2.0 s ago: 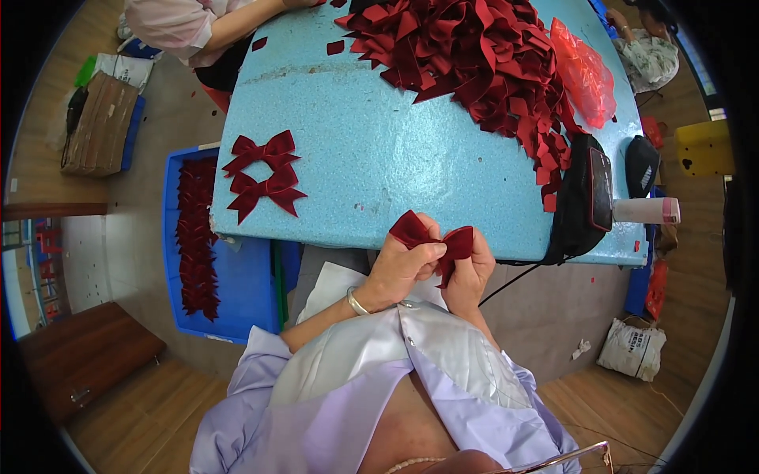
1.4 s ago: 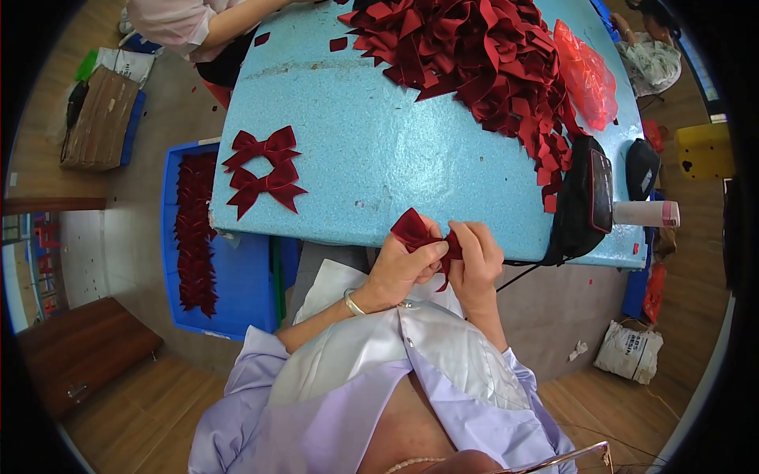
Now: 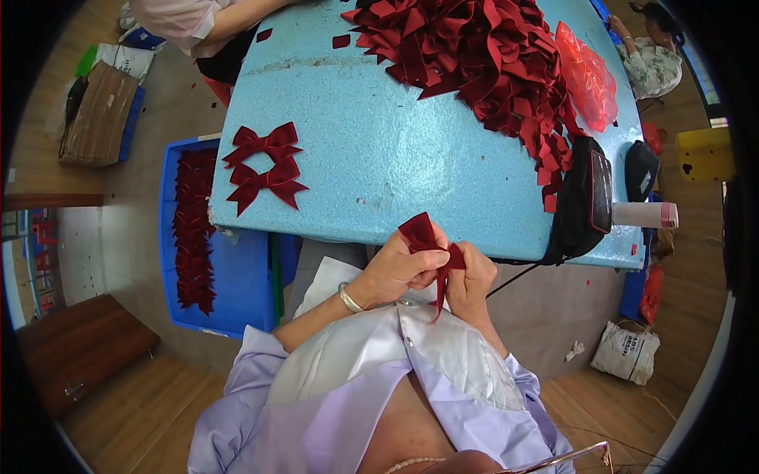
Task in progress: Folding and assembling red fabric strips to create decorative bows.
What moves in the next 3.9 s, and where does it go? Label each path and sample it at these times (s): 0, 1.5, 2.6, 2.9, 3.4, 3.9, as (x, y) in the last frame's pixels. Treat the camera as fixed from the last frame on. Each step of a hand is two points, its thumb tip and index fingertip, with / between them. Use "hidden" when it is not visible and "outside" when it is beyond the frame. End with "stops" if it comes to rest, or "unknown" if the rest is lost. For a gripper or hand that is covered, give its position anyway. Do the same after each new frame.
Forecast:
dark red velvet bow: (441, 251) (450, 211) (450, 213) (440, 211) (437, 208) (431, 199)
left hand: (444, 256)/(437, 255) (442, 237)/(451, 216) (433, 233)/(445, 215) (419, 195)/(420, 179) (419, 164)/(417, 157) (414, 195)/(421, 172)
right hand: (453, 254)/(450, 254) (475, 219)/(484, 223) (488, 232)/(498, 200) (448, 244)/(450, 214) (448, 243)/(449, 216) (451, 196)/(449, 176)

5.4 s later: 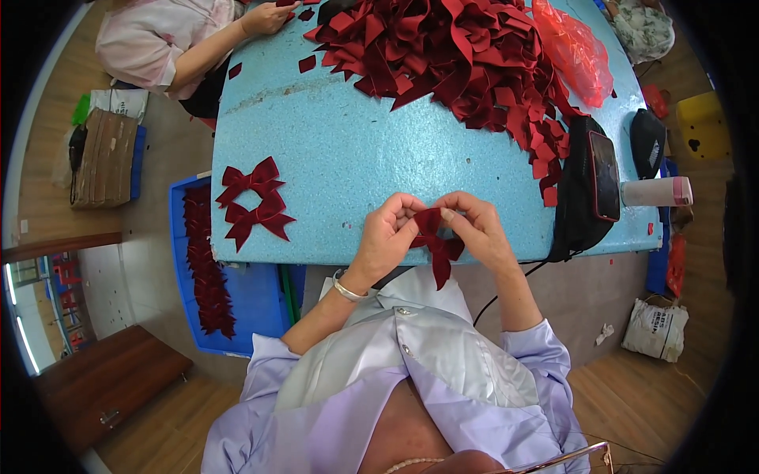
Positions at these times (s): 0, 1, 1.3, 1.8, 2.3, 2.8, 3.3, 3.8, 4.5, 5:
dark red velvet bow: (434, 241) (432, 235) (435, 233) (431, 237) (438, 241) (430, 239) (429, 249) (429, 253) (431, 256) (430, 245)
left hand: (422, 218)/(424, 212) (428, 258)/(434, 237) (428, 254)/(435, 233) (420, 247)/(425, 227) (425, 241)/(432, 230) (428, 251)/(427, 230) (434, 260)/(435, 240) (431, 266)/(428, 249) (435, 273)/(426, 256) (403, 238)/(402, 214)
right hand: (444, 215)/(438, 213) (422, 205)/(429, 202) (433, 192)/(435, 182) (463, 248)/(463, 228) (461, 236)/(461, 220) (459, 246)/(455, 233) (446, 245)/(443, 240) (484, 229)/(485, 227) (446, 233)/(444, 250) (463, 225)/(455, 235)

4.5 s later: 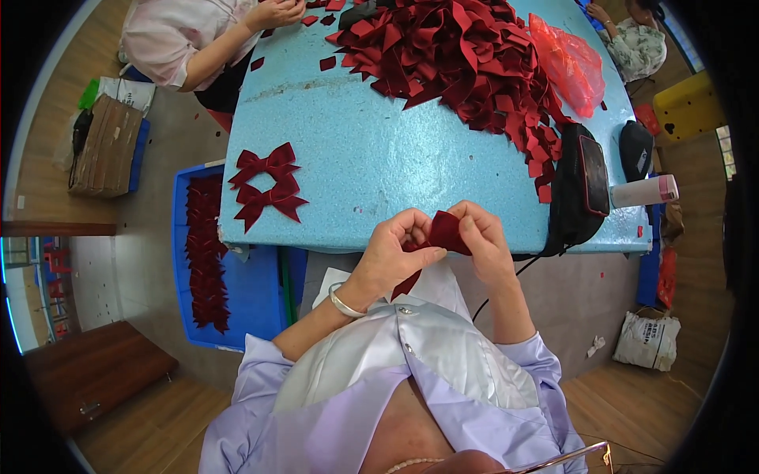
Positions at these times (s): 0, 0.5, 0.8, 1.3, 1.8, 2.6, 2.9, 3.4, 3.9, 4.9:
dark red velvet bow: (439, 238) (438, 228) (429, 225) (413, 231) (423, 232) (410, 219) (413, 223) (411, 227) (413, 233) (417, 234)
left hand: (442, 255)/(434, 238) (415, 218)/(412, 198) (425, 234)/(428, 221) (430, 241)/(434, 226) (429, 237)/(431, 233) (400, 216)/(411, 214) (392, 205)/(414, 212) (420, 228)/(425, 223) (427, 235)/(431, 237) (425, 229)/(423, 238)
right hand: (453, 216)/(451, 232) (468, 211)/(461, 220) (458, 218)/(449, 224) (427, 223)/(431, 211) (429, 211)/(430, 209) (438, 226)/(440, 201) (446, 222)/(440, 203) (443, 228)/(440, 208) (444, 237)/(441, 217) (451, 242)/(447, 224)

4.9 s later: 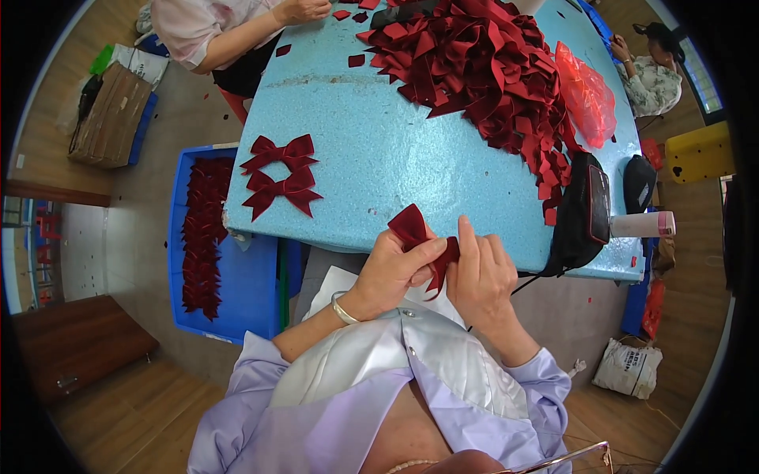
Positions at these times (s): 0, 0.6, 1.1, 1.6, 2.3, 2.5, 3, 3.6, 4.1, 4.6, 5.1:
dark red velvet bow: (432, 243) (435, 252) (431, 252) (434, 288) (437, 262) (438, 256) (435, 248) stops
left hand: (441, 239)/(437, 247) (445, 247)/(437, 254) (447, 259)/(437, 257) (448, 298)/(442, 289) (446, 273)/(434, 262) (445, 266)/(436, 255) (438, 254)/(437, 250) (444, 256)/(442, 252) (442, 252)/(441, 246) (447, 259)/(446, 249) (446, 257)/(446, 250)
right hand: (463, 255)/(463, 236) (457, 264)/(464, 271) (470, 262)/(473, 270) (457, 302)/(471, 308) (472, 263)/(481, 272) (472, 257)/(482, 268) (464, 249)/(469, 246) (468, 230)/(464, 235) (459, 252)/(456, 238) (459, 249)/(457, 243) (471, 248)/(463, 240)

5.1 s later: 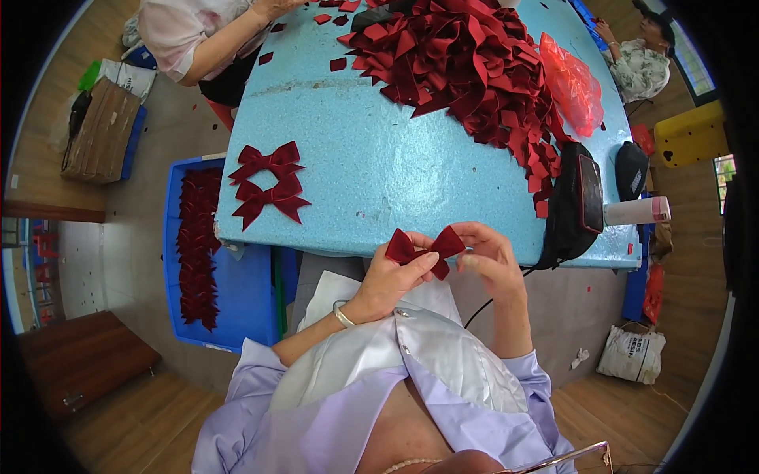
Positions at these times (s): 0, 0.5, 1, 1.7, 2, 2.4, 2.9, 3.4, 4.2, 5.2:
dark red velvet bow: (426, 250) (427, 249) (432, 226) (430, 225) (426, 224) (425, 225) (423, 225) (433, 228) (436, 228) (450, 235)
left hand: (435, 256)/(435, 249) (437, 253)/(435, 244) (422, 246)/(427, 226) (427, 259)/(432, 238) (422, 258)/(427, 233) (395, 252)/(400, 220) (394, 245)/(400, 209) (416, 251)/(428, 222) (415, 247)/(427, 224) (420, 249)/(423, 233)
right hand: (460, 246)/(452, 238) (453, 228)/(449, 240) (449, 212)/(447, 225) (445, 247)/(458, 213) (431, 263)/(446, 218) (421, 264)/(435, 218) (424, 263)/(436, 218) (456, 266)/(471, 239) (486, 271)/(481, 260) (490, 254)/(483, 241)

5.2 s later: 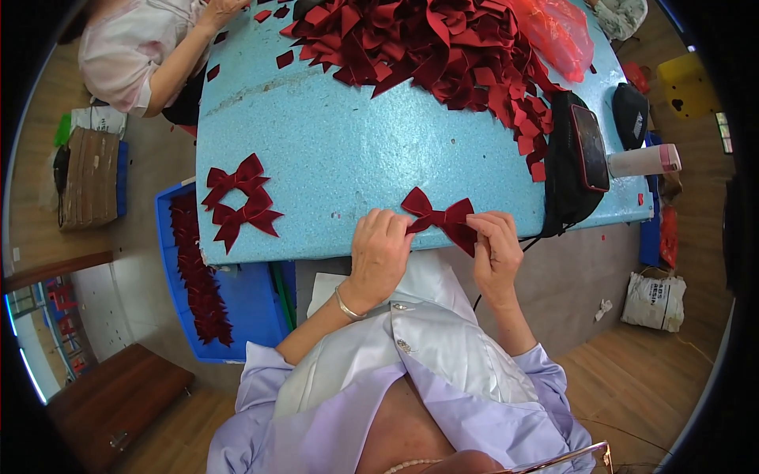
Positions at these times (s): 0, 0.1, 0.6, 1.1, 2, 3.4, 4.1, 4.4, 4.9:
dark red velvet bow: (439, 218) (436, 218) (432, 217) (423, 222) (411, 244) (402, 244) (403, 250) stops
left hand: (409, 237)/(408, 221) (408, 236)/(403, 222) (402, 229)/(397, 224) (395, 229)/(386, 225) (409, 240)/(401, 216) (408, 247)/(397, 227) (408, 254)/(401, 241) stops
right hand: (486, 233)/(475, 221) (486, 231)/(475, 219) (495, 208)/(492, 195) (461, 206)/(456, 190) (430, 220)/(429, 216) (412, 228)/(420, 232) (412, 234)/(419, 241) (411, 238)/(414, 244) (422, 244)/(422, 245)

